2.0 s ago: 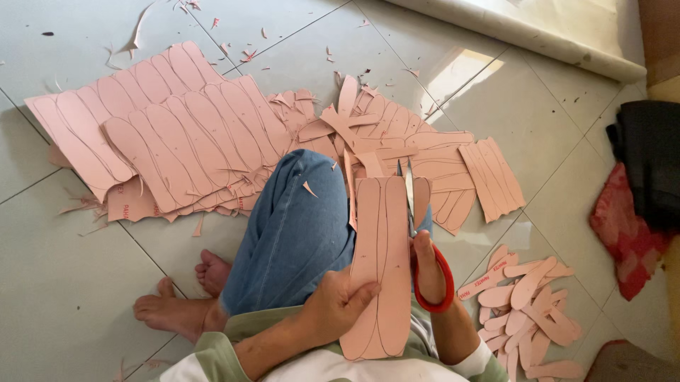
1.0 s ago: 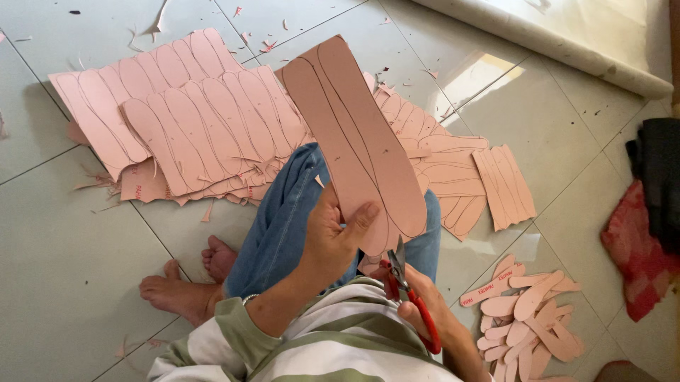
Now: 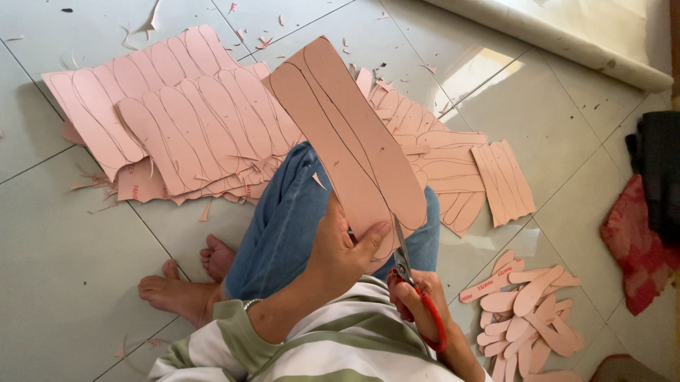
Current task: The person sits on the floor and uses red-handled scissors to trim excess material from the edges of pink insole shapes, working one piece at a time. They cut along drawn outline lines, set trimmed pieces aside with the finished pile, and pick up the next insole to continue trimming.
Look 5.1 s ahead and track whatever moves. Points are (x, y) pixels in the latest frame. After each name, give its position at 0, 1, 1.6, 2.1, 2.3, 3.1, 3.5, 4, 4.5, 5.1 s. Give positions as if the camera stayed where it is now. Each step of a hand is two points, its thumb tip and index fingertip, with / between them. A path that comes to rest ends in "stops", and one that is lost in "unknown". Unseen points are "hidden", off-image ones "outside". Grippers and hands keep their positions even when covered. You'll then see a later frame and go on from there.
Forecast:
red-handled scissors: (405, 272) (405, 273) (407, 281) (409, 291) (409, 291) (424, 281) (405, 278) (407, 268) (407, 283) (394, 274)
pink insole piece with drawn outline: (345, 149) (362, 157) (353, 171) (362, 179) (363, 178) (281, 142) (343, 152) (359, 171) (347, 159) (359, 183)
left hand: (385, 226)/(366, 183) (382, 225)/(380, 207) (383, 227)/(388, 245) (391, 243)/(393, 252) (387, 243)/(392, 253) (336, 196)/(342, 215) (360, 213)/(355, 212) (367, 219)/(360, 230) (355, 213)/(357, 214) (374, 232)/(372, 240)
right hand: (400, 281)/(397, 299) (397, 283)/(398, 297) (396, 289)/(393, 300) (388, 298)/(375, 293) (400, 307)/(380, 303) (438, 302)/(405, 299) (427, 295)/(400, 307) (426, 281)/(397, 297) (427, 291)/(398, 312) (410, 285)/(382, 294)

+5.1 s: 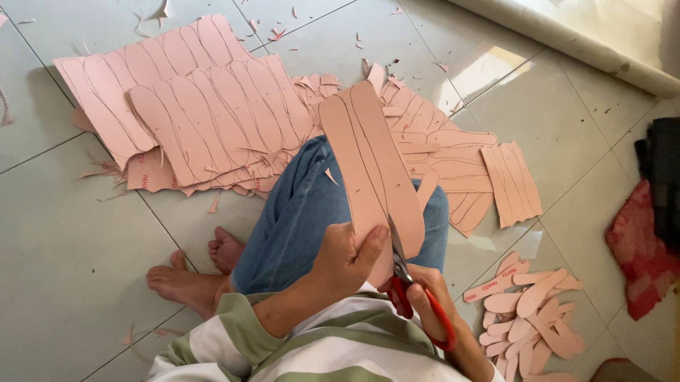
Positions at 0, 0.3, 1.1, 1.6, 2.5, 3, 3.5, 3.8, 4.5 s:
red-handled scissors: (402, 272) (403, 275) (403, 275) (405, 277) (409, 285) (410, 285) (407, 282) (432, 283) (419, 281)
pink insole piece with drawn outline: (370, 180) (370, 185) (382, 192) (377, 195) (386, 213) (384, 216) (370, 197) (339, 162) (360, 189)
left hand: (384, 229)/(381, 238) (383, 232)/(385, 240) (382, 226)/(382, 225) (381, 226)/(380, 228) (389, 240)/(388, 247) (389, 242)/(390, 246) (372, 210)/(374, 210) (344, 182)/(342, 176) (359, 196)/(358, 203)
right hand: (418, 283)/(388, 292) (415, 285)/(397, 299) (414, 290)/(395, 301) (424, 290)/(387, 300) (420, 295)/(395, 281) (421, 298)/(395, 311) (414, 295)/(389, 289) (453, 302)/(408, 300) (442, 290)/(403, 301)

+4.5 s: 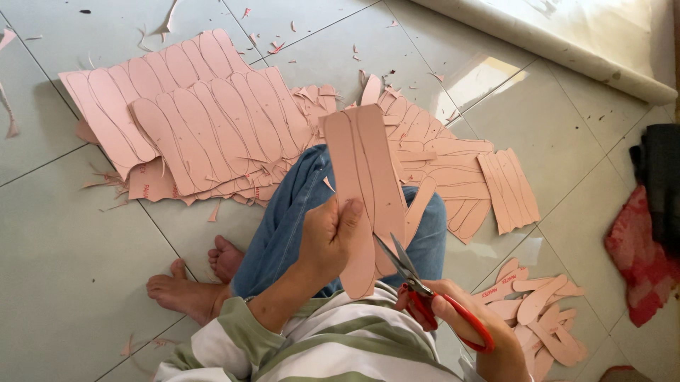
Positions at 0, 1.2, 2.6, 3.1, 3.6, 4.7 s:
red-handled scissors: (419, 288) (415, 281) (415, 283) (410, 281) (409, 277) (406, 273)
pink insole piece with drawn outline: (359, 196) (390, 239) (395, 267) (391, 265) (393, 270) (390, 271)
left hand: (358, 204)/(357, 210) (378, 216)/(374, 235) (387, 236)/(380, 255) (382, 215)/(377, 235) (387, 222)/(377, 245) (380, 201)/(380, 219)
right hand: (442, 297)/(404, 309) (421, 294)/(402, 294) (433, 288)/(387, 299) (417, 288)/(395, 296) (418, 285)/(387, 296) (416, 278)/(385, 293)

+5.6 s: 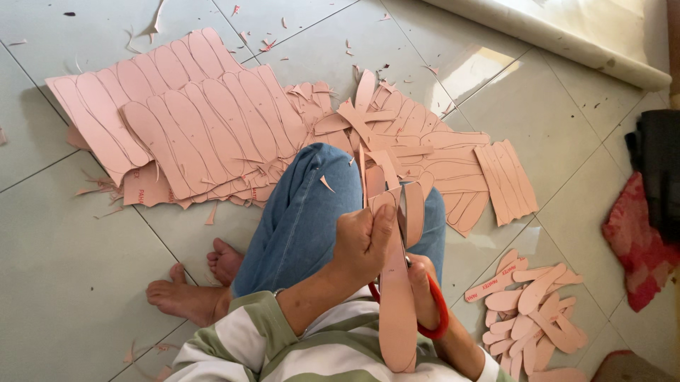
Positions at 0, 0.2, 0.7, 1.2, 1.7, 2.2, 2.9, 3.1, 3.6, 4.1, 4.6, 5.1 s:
red-handled scissors: (408, 261) (408, 258) (410, 252) (411, 244) (495, 212) (488, 208) (438, 211) (428, 222) (399, 244) (394, 246) (395, 248) (398, 250)
pink insole piece with drawn outline: (394, 278) (394, 278) (396, 279) (395, 281) (386, 202) (395, 240) (342, 203) (332, 199) (308, 208) (307, 215) (302, 220) (302, 199)
rough-cut pink insole strip: (414, 212) (412, 210) (410, 209) (407, 207) (389, 181) stops
left hand: (391, 207)/(381, 232) (391, 207)/(382, 231) (392, 209)/(385, 232) (389, 212)/(377, 234) (332, 174)/(345, 187) (372, 245)/(384, 236) (388, 223)/(391, 223) (385, 231)/(390, 233) (376, 216)/(376, 213) (378, 219)/(380, 216) stops
right hand: (425, 263)/(385, 278) (425, 262)/(386, 276) (423, 256)/(389, 273) (432, 251)/(414, 279) (476, 229)/(449, 219) (459, 227)/(452, 224) (409, 219)/(397, 224) (403, 233)/(396, 237) (399, 262)/(382, 247) (402, 261)/(371, 252) (409, 266)/(377, 264) (415, 266)/(391, 279)

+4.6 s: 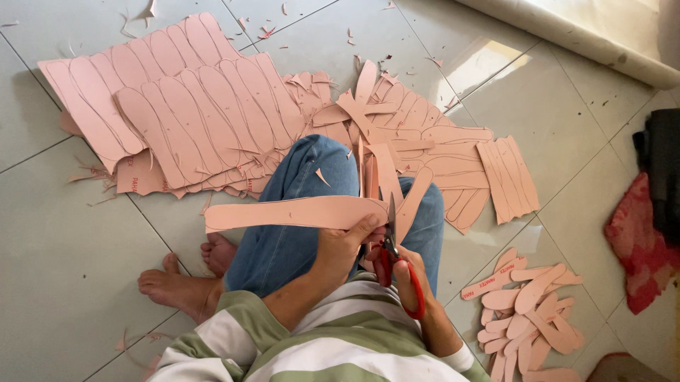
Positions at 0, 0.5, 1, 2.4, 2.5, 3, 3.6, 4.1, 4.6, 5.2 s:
red-handled scissors: (391, 244) (394, 246) (395, 250) (401, 255) (408, 241) (500, 215) (506, 209) (421, 228) (389, 244) (384, 247)
pink insole piece with drawn outline: (297, 213) (298, 191) (310, 182) (340, 191) (334, 190) (394, 213) (387, 177) (355, 157) (315, 149) (307, 152)
left hand: (372, 217)/(376, 216) (370, 216)/(373, 214) (377, 226)/(376, 225) (382, 249)/(381, 246) (385, 235)/(385, 232) (326, 192)/(340, 183) (371, 225)/(375, 221) (378, 226)/(372, 205) (374, 212)/(357, 189) (374, 211)/(351, 192)
right hand: (404, 262)/(373, 259) (410, 262)/(386, 275) (415, 268)/(382, 275) (412, 255)/(389, 283) (414, 256)/(396, 268) (470, 232)/(459, 226) (473, 214)/(465, 202) (401, 244)/(393, 242) (394, 273)/(375, 258) (386, 271)/(366, 260)

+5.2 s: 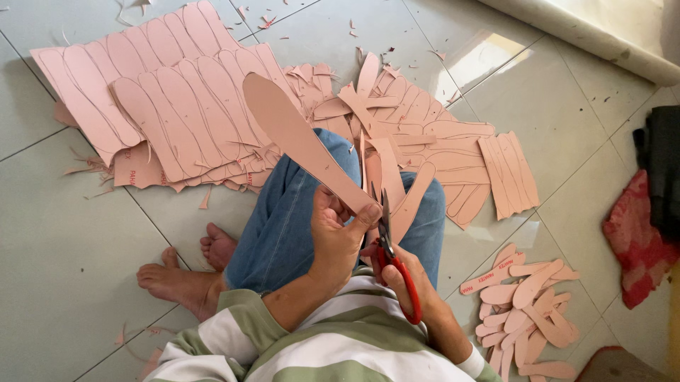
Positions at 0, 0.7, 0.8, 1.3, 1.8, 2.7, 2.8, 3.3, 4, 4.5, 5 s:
red-handled scissors: (385, 242) (386, 243) (387, 243) (391, 246) (395, 250) (402, 248) (390, 251) (415, 245) (413, 252) (419, 258) (449, 229)
pink insole piece with drawn outline: (308, 146) (301, 168) (299, 167) (302, 159) (317, 142) (359, 193) (356, 206) (377, 223) (382, 231) (380, 234) (359, 233)
left hand: (376, 206)/(352, 187) (374, 210)/(352, 195) (375, 211)/(352, 194) (378, 212)/(355, 192) (378, 213)/(361, 186) (362, 182)/(369, 182) (347, 164)/(357, 166) (393, 214)/(386, 219) (397, 230)/(395, 229) (396, 231)/(394, 235) (364, 181)/(376, 180)
right hand: (387, 266)/(366, 255) (400, 263)/(367, 256) (402, 264)/(369, 256) (407, 268)/(378, 266) (410, 264)/(387, 279) (383, 261)/(387, 263) (376, 266)/(380, 266) (431, 278)/(391, 249) (439, 284)/(386, 263) (449, 286)/(402, 281) (436, 260)/(420, 248)

